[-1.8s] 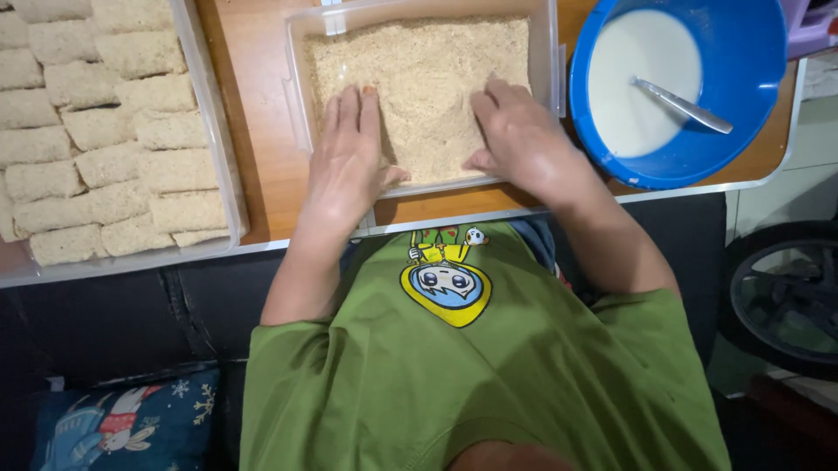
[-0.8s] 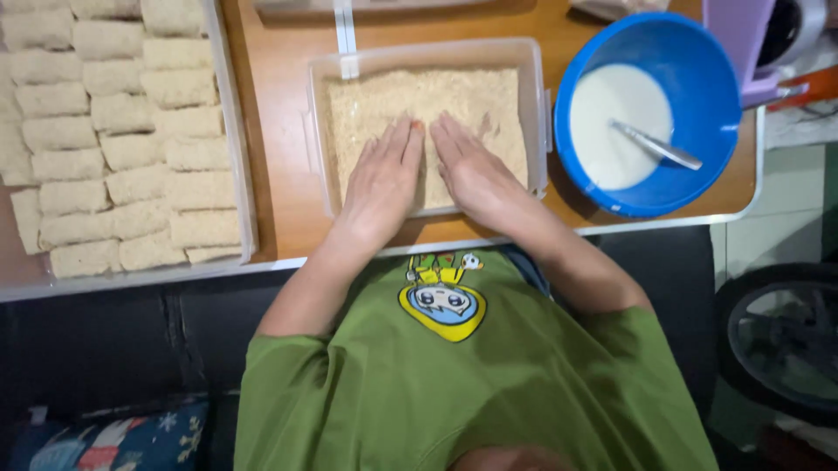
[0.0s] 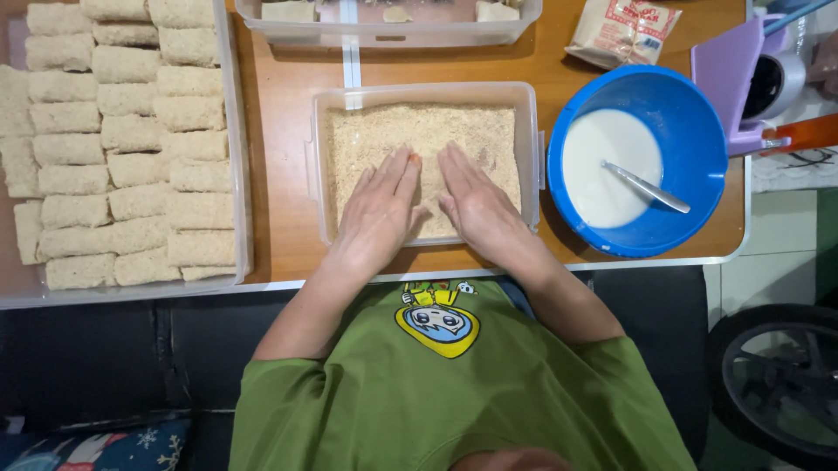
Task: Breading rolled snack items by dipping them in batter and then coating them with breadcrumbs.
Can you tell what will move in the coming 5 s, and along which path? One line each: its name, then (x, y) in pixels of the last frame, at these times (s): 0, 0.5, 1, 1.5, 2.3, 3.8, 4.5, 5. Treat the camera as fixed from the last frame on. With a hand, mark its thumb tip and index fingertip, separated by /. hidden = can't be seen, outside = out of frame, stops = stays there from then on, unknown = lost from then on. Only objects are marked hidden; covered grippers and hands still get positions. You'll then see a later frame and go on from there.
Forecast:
left hand: (424, 207)/(414, 154) (404, 223)/(376, 154) (375, 187)/(384, 164) (422, 207)/(418, 154) (395, 175)/(373, 125) (375, 211)/(374, 161) (397, 196)/(407, 152) (392, 221)/(381, 152)
right hand: (440, 201)/(441, 157) (459, 218)/(467, 167) (447, 191)/(445, 178) (441, 202)/(438, 159) (394, 156)/(397, 116) (474, 198)/(471, 181) (440, 199)/(429, 154) (453, 210)/(452, 156)

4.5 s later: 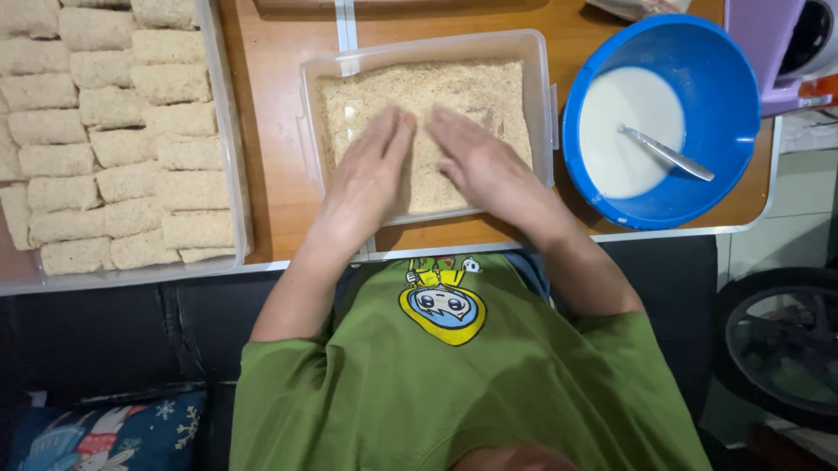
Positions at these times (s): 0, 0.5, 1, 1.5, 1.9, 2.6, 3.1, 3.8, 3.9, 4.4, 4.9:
breadcrumb-coated snack roll: hidden hidden hidden (425, 129) (431, 137) (449, 128) (457, 111) (445, 94) (438, 93) (431, 114) (431, 116)
left hand: (395, 165)/(405, 117) (392, 192)/(377, 117) (381, 149)/(387, 115) (394, 163)/(400, 96) (398, 166)/(399, 100) (376, 154)/(380, 131) (400, 151)/(409, 100) (397, 122)/(408, 99) (399, 112)/(410, 85) (396, 151)/(405, 91) (380, 169)/(382, 124)
right hand: (442, 167)/(430, 118) (456, 178)/(455, 119) (435, 150)/(436, 120) (445, 161)/(436, 108) (446, 158)/(433, 116) (477, 152)/(477, 128) (468, 159)/(467, 130) (455, 109)/(444, 88) (452, 100)/(439, 77) (462, 145)/(456, 98) (465, 169)/(467, 142)

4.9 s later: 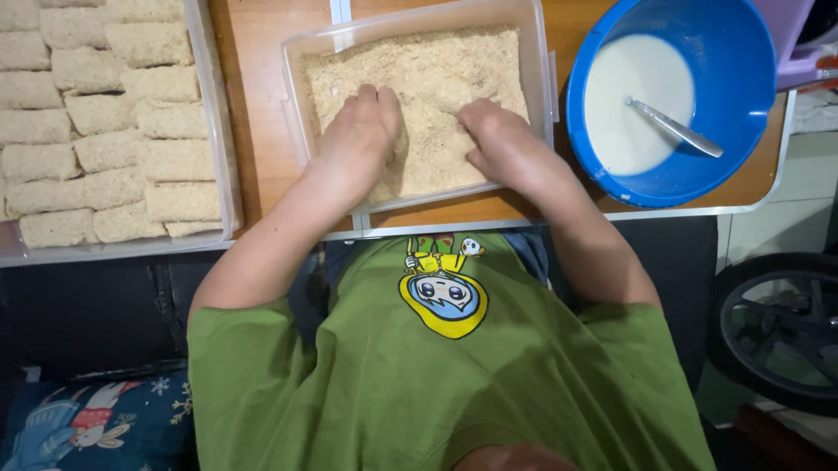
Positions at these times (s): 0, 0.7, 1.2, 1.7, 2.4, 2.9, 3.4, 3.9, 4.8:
breadcrumb-coated snack roll: (433, 97) (428, 99) (458, 85) (450, 79) (461, 94) stops
left hand: (380, 153)/(382, 105) (398, 114)/(409, 67) (392, 165)/(410, 105) (394, 116)/(403, 94) (395, 161)/(411, 104) (390, 140)/(398, 119) (397, 132)/(404, 112) (392, 156)/(409, 105) (388, 143)/(397, 125)
right hand: (468, 154)/(471, 125) (451, 123)/(435, 73) (459, 163)/(456, 132) (449, 90)/(446, 71) (448, 159)/(436, 136) (484, 103)/(482, 91) (476, 92)/(479, 88) (452, 168)/(434, 140) (479, 100)/(481, 96)

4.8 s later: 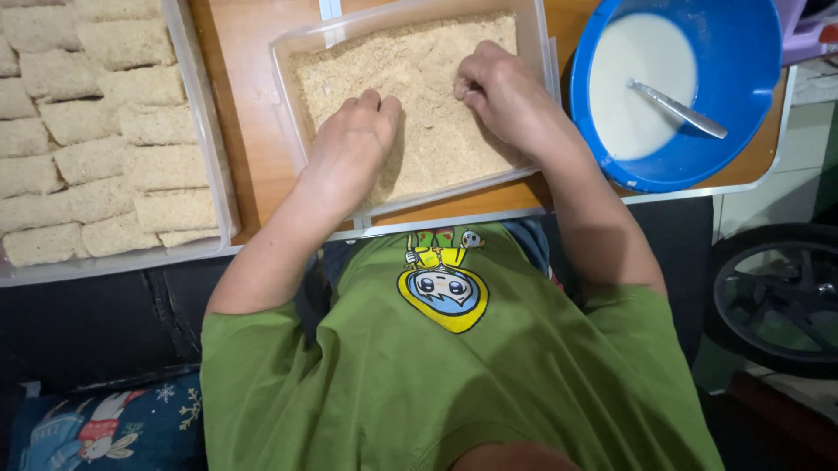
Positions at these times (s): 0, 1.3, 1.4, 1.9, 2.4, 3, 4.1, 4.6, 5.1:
breadcrumb-coated snack roll: (441, 84) hidden hidden hidden (447, 98) (430, 92) (424, 108) (425, 115) (427, 120)
left hand: (374, 137)/(382, 119) (379, 135)/(387, 116) (379, 135)/(387, 116) (379, 134)/(386, 117) (388, 138)/(388, 82) (371, 111)/(381, 87) (406, 141)/(393, 81) (396, 128)/(398, 85) (398, 165)/(398, 78)
right hand: (466, 89)/(468, 84) (462, 72)/(465, 69) (453, 75)/(457, 72) (459, 73)/(462, 54) (471, 124)/(470, 95) (461, 107)/(466, 99) (437, 132)/(440, 88) (445, 131)/(448, 97) (468, 150)/(458, 101)

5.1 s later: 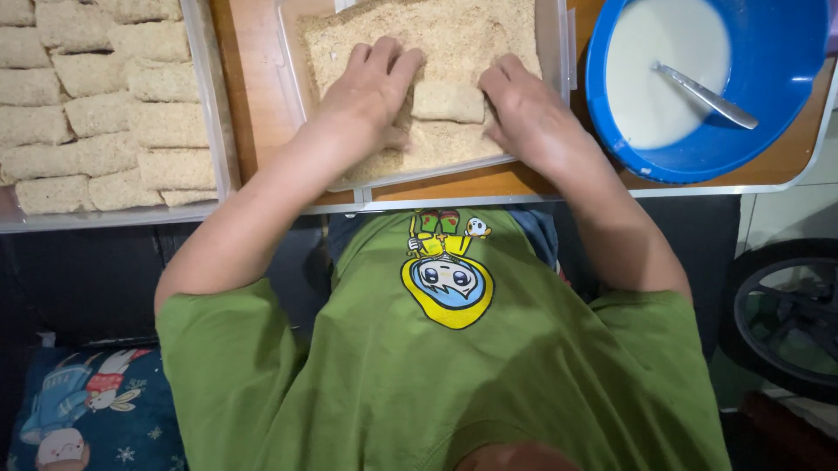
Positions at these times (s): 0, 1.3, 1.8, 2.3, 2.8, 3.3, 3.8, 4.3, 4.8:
breadcrumb-coated snack roll: (448, 102) (450, 78) (453, 43) (432, 52) (436, 45) (450, 64) (442, 42) (409, 52) (410, 53)
left hand: (415, 148)/(420, 55) (415, 95)/(429, 46) (404, 88)/(411, 32) (384, 88)/(388, 61) (406, 63)/(412, 29) (437, 78)/(439, 40) (446, 58)/(444, 12) (421, 62)/(416, 16) (422, 62)/(413, 12)
right hand: (488, 137)/(482, 84) (470, 100)/(465, 44) (463, 112)/(451, 86) (452, 57)/(451, 42) (461, 46)/(460, 32) (469, 88)/(470, 35) (460, 75)/(470, 34) (477, 30)/(467, 22) (488, 45)/(480, 28)

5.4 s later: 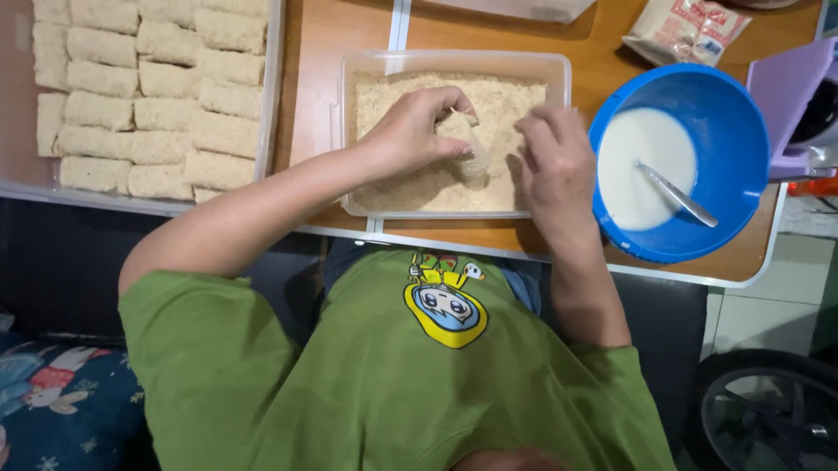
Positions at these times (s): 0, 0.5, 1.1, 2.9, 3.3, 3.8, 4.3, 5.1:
breadcrumb-coated snack roll: (462, 144) (453, 135) (452, 126) hidden outside outside outside outside
left hand: (469, 149)/(465, 115) (458, 144)/(456, 117) (454, 128)/(451, 102) unknown
right hand: (528, 138)/(524, 128) (507, 158)/(507, 150) (501, 155)/(507, 153) (497, 162)/(496, 138) (505, 163)/(503, 139) (531, 141)/(536, 125) (495, 132)/(504, 125) (492, 151)/(492, 139)

